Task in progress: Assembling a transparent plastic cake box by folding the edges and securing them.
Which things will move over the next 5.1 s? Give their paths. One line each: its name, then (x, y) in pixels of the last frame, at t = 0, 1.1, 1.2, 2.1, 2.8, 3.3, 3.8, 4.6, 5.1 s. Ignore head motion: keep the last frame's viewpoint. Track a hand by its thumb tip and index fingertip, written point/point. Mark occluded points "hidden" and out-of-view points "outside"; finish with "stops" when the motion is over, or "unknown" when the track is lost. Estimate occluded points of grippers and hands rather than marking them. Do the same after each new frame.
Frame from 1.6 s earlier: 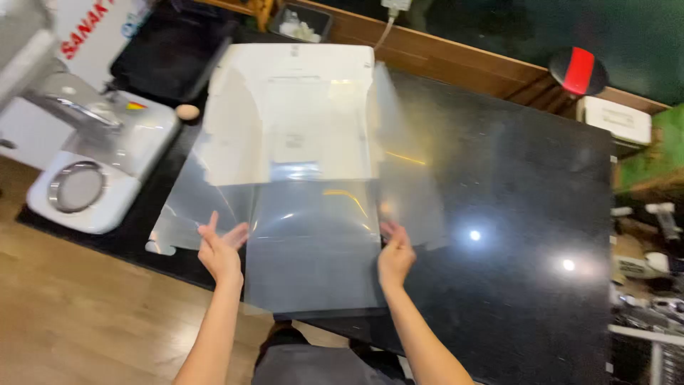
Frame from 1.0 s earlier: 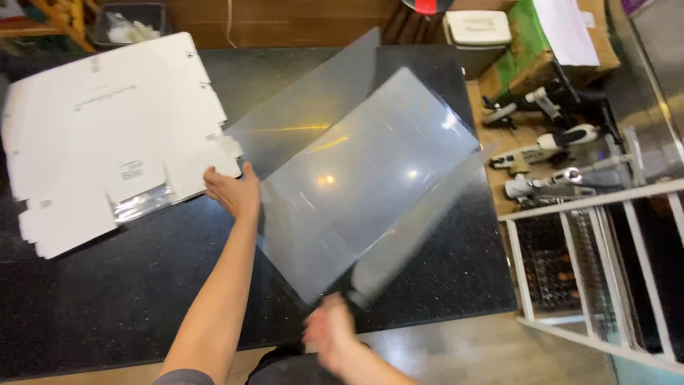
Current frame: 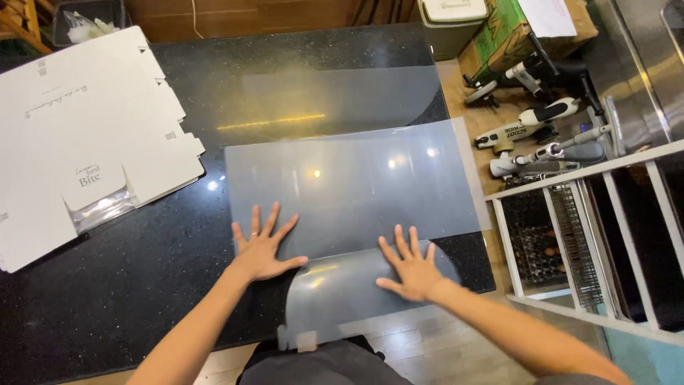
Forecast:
transparent plastic cake box sheet: (347, 192) (338, 200) (337, 194) (329, 202) (337, 195) (333, 194) (336, 194) (341, 194) (327, 212)
left hand: (306, 268)/(295, 218) (301, 116)/(278, 101) (302, 116)/(276, 92) (242, 181)/(208, 175) (289, 198)/(265, 178) (324, 203)/(281, 164) (322, 190)/(281, 158) (315, 176)/(283, 149) (320, 254)/(278, 211)
right hand: (377, 284)/(382, 240) (353, 113)/(365, 94) (349, 109)/(369, 75) (398, 147)/(431, 130) (432, 203)/(467, 196) (407, 172)/(402, 166) (375, 149)/(393, 136) (361, 204)/(391, 170) (357, 240)/(387, 198)

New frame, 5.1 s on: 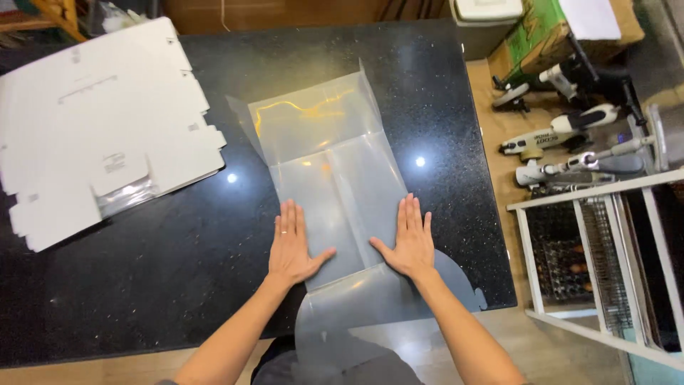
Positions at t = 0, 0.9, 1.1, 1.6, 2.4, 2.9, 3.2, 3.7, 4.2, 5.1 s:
transparent plastic cake box sheet: (344, 209) (347, 186) (346, 165) (346, 159) (355, 157) (346, 157) (351, 162) (351, 161) (355, 166) (346, 161)
left hand: (334, 250)/(295, 206) (275, 222)/(275, 217) (282, 203)/(271, 205) (258, 289)/(256, 281) (313, 273)/(315, 244) (323, 294)/(305, 236) (319, 294)/(297, 235) (284, 278)/(274, 278) (383, 213)/(379, 202) (428, 197)/(420, 198)
right hand: (373, 239)/(406, 198) (436, 212)/(427, 213) (426, 203)/(423, 208) (441, 275)/(439, 272) (417, 267)/(412, 245) (401, 287)/(409, 239) (404, 278)/(412, 233) (423, 263)/(430, 251) (408, 183)/(411, 175) (435, 186)/(422, 188)

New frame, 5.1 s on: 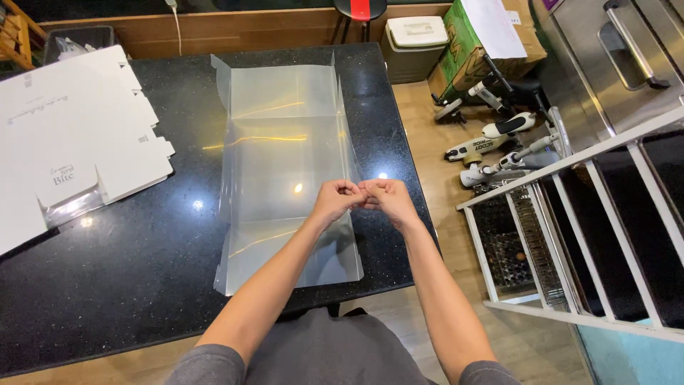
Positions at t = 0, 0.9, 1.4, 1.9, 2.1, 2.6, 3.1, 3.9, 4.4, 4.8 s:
transparent plastic cake box sheet: (289, 167) (288, 167) (288, 169) (286, 169) (284, 170) (285, 168) (289, 169) (285, 182) (279, 195) (293, 189)
thin clear protective film: hidden hidden hidden hidden hidden (356, 193) (351, 186) (333, 178) (338, 181) (343, 177)
left hand: (365, 194)/(359, 196) (362, 196)/(360, 195) (360, 195)/(360, 197) (359, 196)/(353, 196) (359, 196)/(352, 195) (352, 188)/(348, 179) (355, 177)/(354, 171) (321, 166)/(326, 172) (331, 177)/(336, 178) (335, 186)/(338, 185)
right hand: (368, 183)/(359, 187) (368, 184)/(360, 184) (364, 191)/(359, 184) (366, 192)/(373, 184) (365, 192)/(377, 198) (367, 188)/(379, 198) (365, 187)/(373, 203) (383, 199)/(390, 217) (380, 170)/(366, 162) (379, 133)/(360, 141)

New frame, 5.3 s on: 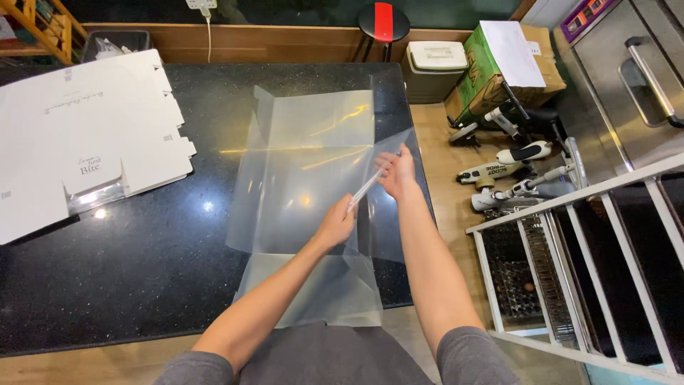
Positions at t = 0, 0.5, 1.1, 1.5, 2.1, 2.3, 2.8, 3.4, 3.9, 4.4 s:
transparent plastic cake box sheet: (310, 200) (319, 200) (313, 206) (308, 213) (309, 216) (309, 215) (303, 216) (319, 213) (328, 223) (341, 224)
thin clear protective film: (358, 197) (360, 196) (350, 205) (355, 220) (347, 212) (342, 216) (339, 227) (352, 230) (356, 236) (368, 241)
left hand: (349, 209)/(352, 210) (348, 206)/(350, 208) (340, 208)/(344, 209) (350, 213)/(355, 216) (332, 217)/(336, 226) (322, 223)/(325, 231) (322, 241)/(320, 246) (338, 285)/(340, 262) (395, 173)/(406, 160) (408, 191)/(408, 185)
right hand: (403, 144)/(379, 154) (399, 137)/(388, 150) (385, 159)/(377, 163) (373, 173)/(376, 171) (382, 160)/(381, 157) (385, 157)/(386, 152) (384, 138)/(390, 137) (412, 148)/(409, 140) (397, 175)/(385, 163) (407, 184)/(394, 181)

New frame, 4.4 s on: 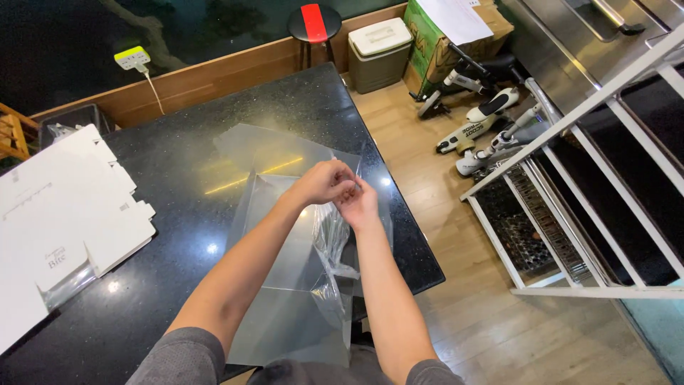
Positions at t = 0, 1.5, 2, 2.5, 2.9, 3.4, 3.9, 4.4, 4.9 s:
transparent plastic cake box sheet: (299, 235) (299, 232) (302, 194) (282, 207) (279, 216) (284, 221) (277, 232) stops
thin clear protective film: (331, 244) (326, 241) (326, 232) (268, 242) (260, 250) (260, 252) (260, 258) (275, 255) (268, 259)
left hand: (350, 185)/(350, 178) (308, 152)/(307, 158) (358, 128)/(358, 130) (365, 189)/(362, 189) (364, 211)/(360, 193) (342, 197)/(344, 193) (324, 203)/(330, 207) (332, 214)/(336, 217) (333, 214)/(333, 223)
right hand: (358, 176)/(345, 177) (321, 206)/(342, 189) (321, 209)/(336, 175) (321, 265)/(334, 249) (350, 241)/(363, 234) (361, 233)/(368, 204) (385, 173)/(379, 167) (364, 167)/(376, 163) (377, 160)/(380, 162)

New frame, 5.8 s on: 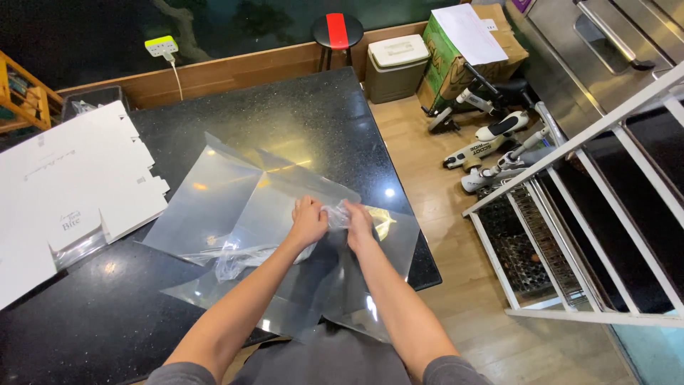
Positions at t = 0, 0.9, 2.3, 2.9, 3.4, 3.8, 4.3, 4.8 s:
thin clear protective film: (289, 246) (295, 250) (301, 246) (311, 247) (307, 241) (298, 239) (247, 239) (239, 253)
left hand: (323, 212)/(321, 209) (301, 226)/(304, 230) (327, 216)/(330, 182) (351, 179)/(341, 156) (311, 174)/(311, 173) (262, 183)/(263, 184) (234, 209)/(202, 209) (211, 205)/(217, 207)
right hand: (346, 203)/(348, 205) (364, 184)/(360, 185) (343, 172)/(348, 175) (343, 177)/(351, 165) (329, 186)/(337, 170) (315, 184)/(321, 169) (306, 179)/(322, 172) (262, 195)/(268, 196)

